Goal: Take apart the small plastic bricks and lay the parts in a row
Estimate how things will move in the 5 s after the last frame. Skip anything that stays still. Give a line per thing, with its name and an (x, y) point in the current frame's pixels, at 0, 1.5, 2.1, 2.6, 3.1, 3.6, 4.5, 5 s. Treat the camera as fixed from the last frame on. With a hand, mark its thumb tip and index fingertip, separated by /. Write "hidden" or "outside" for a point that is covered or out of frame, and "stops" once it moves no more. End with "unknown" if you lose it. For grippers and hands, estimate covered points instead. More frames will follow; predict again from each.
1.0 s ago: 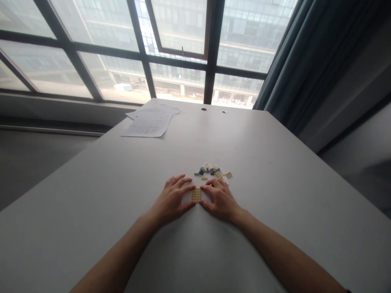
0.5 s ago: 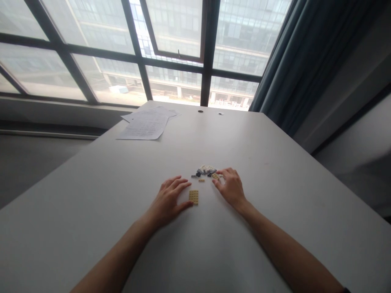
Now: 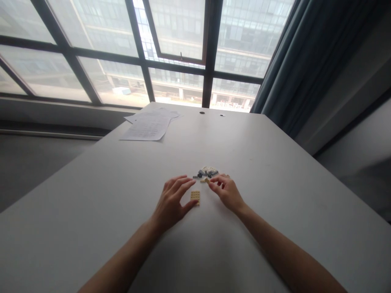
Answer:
medium tan brick: (206, 180) (205, 198) (208, 196) stops
small tan plate: (227, 176) (227, 176) (228, 178) (220, 195) (225, 176) stops
gray studded strip: (214, 173) (214, 173) (214, 173) (214, 173) (214, 173) (216, 173) (217, 197) (216, 194)
left hand: (195, 199)/(195, 184) (199, 201)/(204, 197) (209, 202)/(212, 192) (208, 200)/(210, 193) stops
right hand: (209, 184)/(208, 184) (233, 178)/(233, 174) (229, 180)/(228, 180) (221, 199)/(218, 195) (223, 175)/(224, 171) (215, 177)/(216, 171) (222, 204)/(214, 192) (218, 199)/(215, 191)

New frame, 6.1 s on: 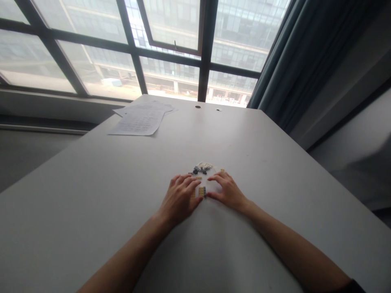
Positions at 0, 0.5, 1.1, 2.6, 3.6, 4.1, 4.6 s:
small tan plate: (222, 171) (222, 171) (217, 175) (201, 184) (166, 203) (167, 201) (168, 200)
thin tan strip: (199, 178) (199, 178) (199, 178) (170, 199) (163, 205) (167, 206) (168, 203)
left hand: (200, 195)/(202, 183) (178, 173)/(178, 169) (192, 183)/(194, 179) (169, 193)/(170, 197) (163, 205)/(165, 201) (169, 205)/(168, 198) (169, 203)/(170, 200)
right hand: (208, 192)/(209, 179) (224, 173)/(222, 170) (221, 176)/(215, 177) (205, 188)/(202, 183) (172, 202)/(170, 200) (198, 191)/(196, 185) (224, 192)/(221, 189)

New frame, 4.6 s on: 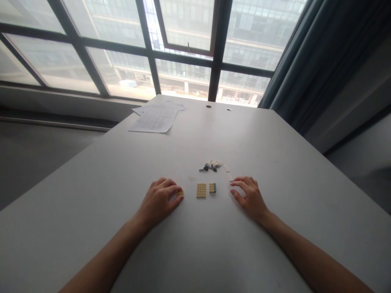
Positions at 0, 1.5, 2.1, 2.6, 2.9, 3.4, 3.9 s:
small tan plate: (181, 193) (193, 186) stops
thin tan strip: (181, 196) (193, 189) stops
smooth white tile: (231, 177) (230, 178) (239, 173) (231, 184) (224, 193) (211, 210) (213, 209)
narrow white tile: (227, 170) (227, 170) (227, 170) (228, 168) (229, 169) (225, 186) (219, 210)
left hand: (181, 196)/(182, 194) (192, 188)/(194, 183) (191, 187)/(193, 181) (192, 187)/(193, 182) (191, 186)/(192, 183) (205, 221)/(208, 215) (210, 226)/(212, 217)
right hand: (234, 190)/(231, 187) (233, 183)/(231, 173) (238, 176)/(237, 172) (229, 172)/(226, 164) (229, 173)/(227, 168) (213, 217)/(211, 205) (223, 215)/(218, 206)

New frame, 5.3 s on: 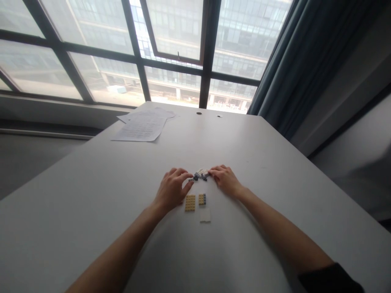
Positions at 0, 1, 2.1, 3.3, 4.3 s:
left hand: (191, 181)/(192, 178) (181, 187)/(182, 187) (186, 186)/(189, 182) (185, 187)/(186, 184) (187, 188)/(188, 187)
right hand: (215, 175)/(208, 173) (220, 189)/(219, 183) (203, 175)/(197, 172) (224, 206)/(222, 199) (220, 191)/(219, 191)

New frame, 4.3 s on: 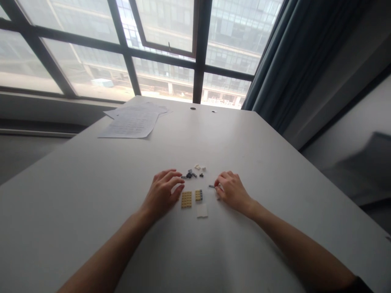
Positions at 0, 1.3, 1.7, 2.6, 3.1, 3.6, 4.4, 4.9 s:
gray studded strip: (211, 186) (208, 194) (208, 194) (208, 194) (211, 191) (210, 192) stops
gray studded strip: (184, 177) hidden (184, 176) (207, 180) (213, 191) stops
white studded plate: (218, 181) (218, 181) (218, 181) (218, 181) (218, 181) (218, 181) (218, 180) (217, 191)
left hand: (182, 185)/(184, 184) (183, 175)/(185, 167) (186, 178)/(188, 174) (206, 184)/(207, 178) (210, 193)/(211, 187) (208, 194)/(208, 192) (187, 173)/(186, 170) (168, 173)/(168, 172)
right hand: (216, 186)/(215, 186) (221, 198)/(217, 193) (225, 195)/(221, 191) (224, 195)/(222, 189) (221, 196)/(219, 191) (217, 196)/(215, 192) (220, 184)/(219, 176) (222, 193)/(219, 187)

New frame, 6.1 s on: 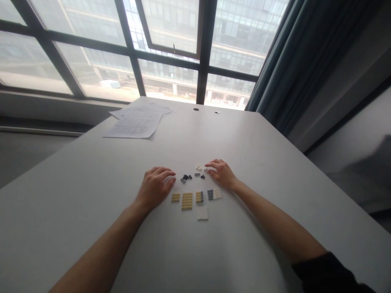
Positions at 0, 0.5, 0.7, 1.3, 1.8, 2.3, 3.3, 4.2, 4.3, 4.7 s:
small white brick: (206, 169) (217, 184) (217, 186) hidden hidden (217, 183) hidden hidden hidden hidden
small cream piece: (199, 168) (199, 168) (199, 168) (199, 168) (215, 172) (218, 177) hidden hidden hidden hidden
left hand: (174, 178)/(175, 176) (176, 179)/(176, 178) (176, 179)/(176, 178) (176, 179)/(176, 179) (176, 180)/(177, 179) (176, 180)/(177, 179) (183, 184)/(185, 184) (185, 187)/(186, 186) stops
right hand: (210, 171)/(205, 167) (219, 185)/(217, 185) (220, 186)/(218, 186) (204, 169)/(198, 165) (216, 173)/(213, 174) (220, 177)/(217, 178) (198, 173)/(196, 174) (200, 183)/(196, 181) (201, 181)/(195, 180) (199, 184)/(194, 183)

